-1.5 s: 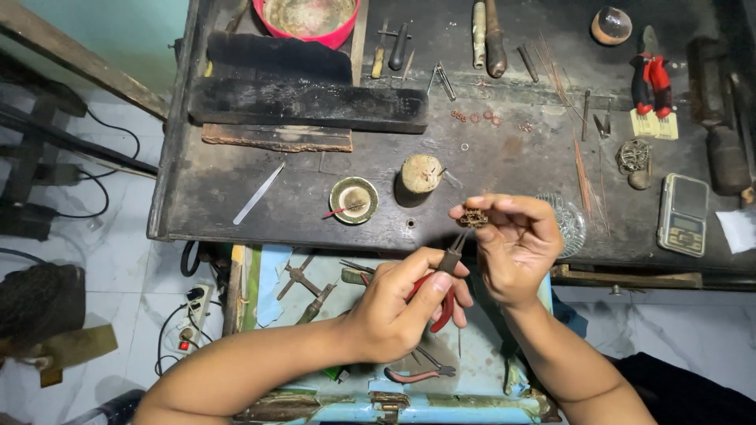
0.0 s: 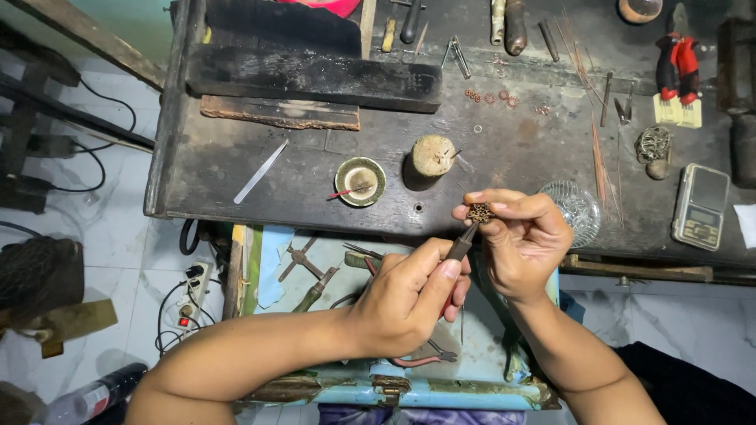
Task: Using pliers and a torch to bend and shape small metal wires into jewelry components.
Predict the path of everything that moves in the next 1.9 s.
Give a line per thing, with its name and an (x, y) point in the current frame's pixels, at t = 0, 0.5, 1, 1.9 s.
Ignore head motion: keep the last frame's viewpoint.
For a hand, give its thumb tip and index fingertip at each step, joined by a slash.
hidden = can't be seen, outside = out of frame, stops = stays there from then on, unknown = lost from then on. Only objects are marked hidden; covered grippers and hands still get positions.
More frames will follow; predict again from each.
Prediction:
red-handled needle-nose pliers: (454, 260) (456, 258) (440, 252) (455, 261)
left hand: (455, 269)/(465, 274) (456, 269)/(469, 269) (447, 258)/(461, 249) (456, 269)/(474, 266)

